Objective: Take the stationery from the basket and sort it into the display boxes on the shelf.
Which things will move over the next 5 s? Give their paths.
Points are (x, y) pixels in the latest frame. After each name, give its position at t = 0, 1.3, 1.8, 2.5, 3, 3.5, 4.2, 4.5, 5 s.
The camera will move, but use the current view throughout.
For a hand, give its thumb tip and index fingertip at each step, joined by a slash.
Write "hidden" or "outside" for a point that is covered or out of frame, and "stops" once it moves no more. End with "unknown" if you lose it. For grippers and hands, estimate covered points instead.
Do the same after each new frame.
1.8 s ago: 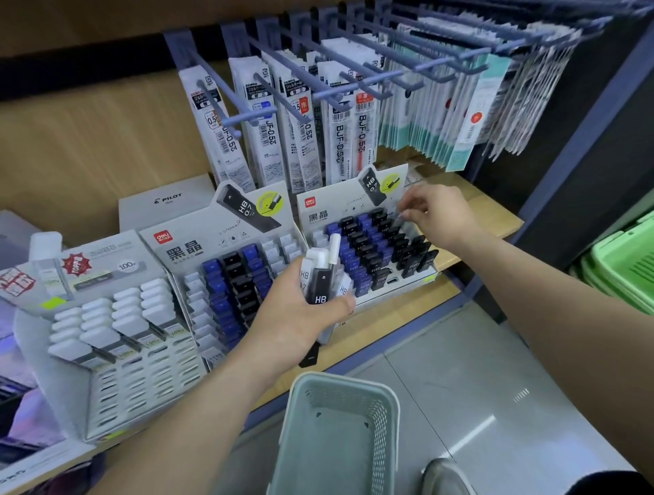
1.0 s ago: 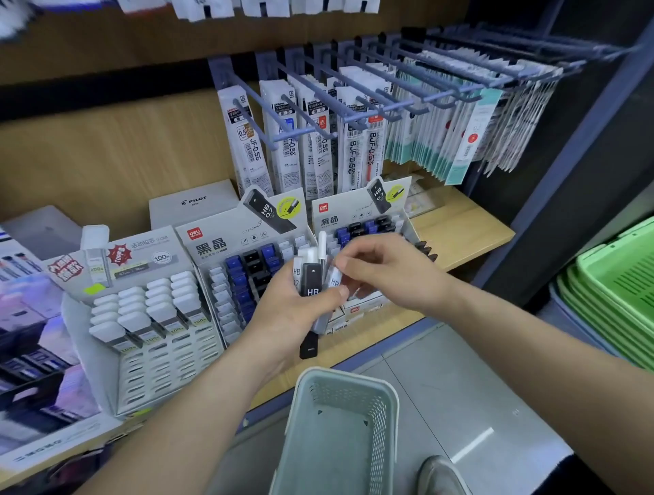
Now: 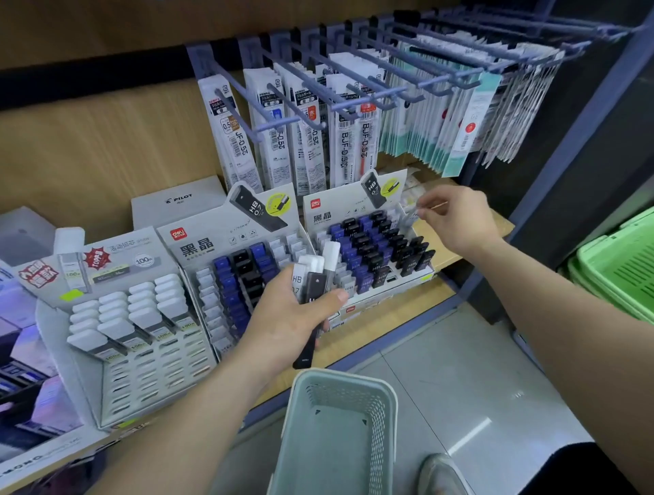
white-capped pencil lead case: (329, 265) (326, 269) (316, 265) (293, 260) (109, 335) (94, 358) hidden hidden hidden
clear HB pencil lead case: hidden hidden hidden hidden hidden (17, 429) (27, 413) (93, 370) (255, 304)
black HB pencil lead case: (310, 314) (307, 318) (300, 316) (257, 324) (11, 478) outside (4, 473) (45, 450) (210, 365)
clear HB 0.7 pencil lead case: (298, 283) (295, 286) (287, 283) (239, 290) outside outside outside (14, 410) (194, 323)
left hand: (344, 287)/(330, 281) (340, 293)/(329, 285) (333, 288)/(320, 276) (286, 292)/(276, 282) (56, 432)/(39, 434) (27, 455)/(15, 436) (46, 432)/(34, 407) (94, 404)/(73, 389) (244, 332)/(229, 324)
right hand: (422, 209)/(419, 207) (404, 223)/(395, 221) (309, 254)/(308, 252) (295, 231)/(292, 222) (111, 319)/(112, 314) (90, 348)/(91, 346) (31, 392)/(14, 399) (107, 349)/(106, 345) (275, 280)/(270, 273)

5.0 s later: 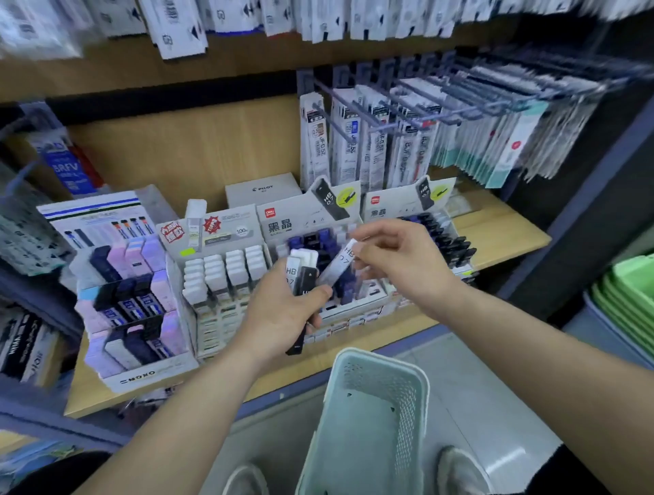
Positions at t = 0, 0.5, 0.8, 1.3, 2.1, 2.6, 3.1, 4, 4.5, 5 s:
clear HB pencil lead case: (338, 264) (458, 205) (453, 224) (448, 224) hidden hidden hidden hidden hidden hidden
black HB pencil lead case: (301, 306) (362, 281) (386, 270) (383, 268) (373, 276) (364, 280) (351, 254) (333, 286) (331, 292) (329, 295)
clear HB 0.7 pencil lead case: (292, 274) (356, 256) (378, 252) (374, 250) (364, 252) (354, 254) (285, 263) (263, 274) (266, 271) (269, 270)
left hand: (328, 286)/(318, 277) (383, 269)/(373, 261) (403, 263)/(394, 258) (406, 262)/(393, 257) (401, 262)/(384, 256) (398, 267)/(379, 254) (314, 268)/(304, 262) (284, 277)/(277, 268) (288, 273)/(284, 271) (292, 273)/(288, 271)
right hand: (355, 247)/(352, 241) (470, 191)/(465, 187) (462, 221)/(458, 219) (461, 221)/(452, 221) (438, 217)/(431, 216) (373, 258)/(376, 249) (360, 236)/(360, 230) (335, 276)/(331, 272) (333, 284)/(328, 281) (329, 284)/(325, 280)

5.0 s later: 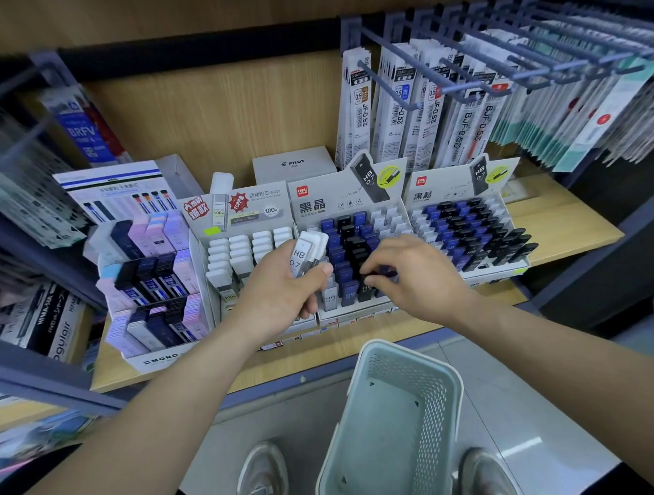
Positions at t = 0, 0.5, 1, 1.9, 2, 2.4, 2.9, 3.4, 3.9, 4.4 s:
white-capped pencil lead case: (319, 248) (348, 257) (371, 250) (267, 270) (260, 273) (251, 279) (245, 277) stops
white-capped pencil lead case: hidden hidden (345, 243) (200, 306) (190, 301) (188, 313) (186, 311) (211, 305) (271, 260) (271, 274)
clear HB 0.7 pencil lead case: (299, 257) (333, 262) (332, 254) (186, 320) (178, 316) (166, 308) (166, 300) (190, 297) (191, 294) (211, 291)
left hand: (325, 262)/(321, 260) (361, 270)/(355, 263) (364, 259)/(358, 252) (207, 319)/(208, 319) (197, 316)/(199, 319) (186, 306)/(188, 297) (187, 295)/(197, 290) (210, 294)/(216, 287) (205, 287)/(211, 297) (213, 304)/(221, 292)
right hand: (365, 276)/(360, 271) (350, 241)/(347, 233) (390, 227)/(383, 220) (272, 257)/(270, 254) (267, 260)/(265, 257) (250, 272)/(252, 273) (262, 276)/(243, 265) (224, 264)/(210, 258) (275, 237)/(271, 230) (275, 264)/(273, 260)

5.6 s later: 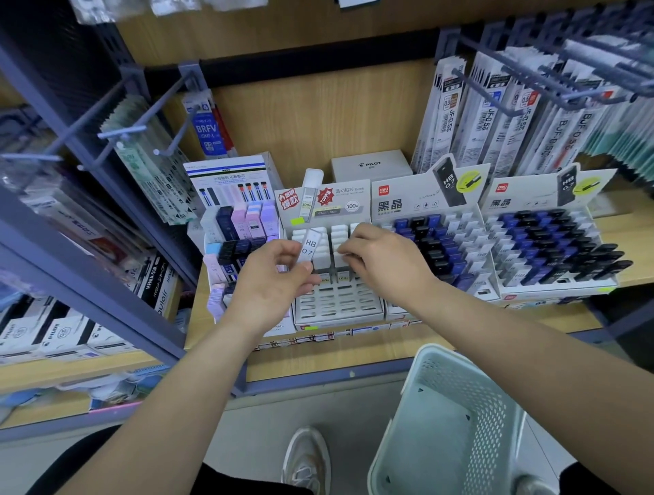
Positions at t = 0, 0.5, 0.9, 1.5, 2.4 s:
clear HB 0.7 pencil lead case: (309, 249) (422, 234) (650, 195) (606, 233) (610, 238)
left hand: (307, 262)/(304, 250) (421, 250)/(428, 236) (555, 276)/(552, 245) (561, 291)/(553, 245) (559, 293)/(554, 248)
right hand: (345, 254)/(340, 252) (428, 222)/(425, 213) outside (617, 232)/(607, 229) (620, 233)/(611, 233)

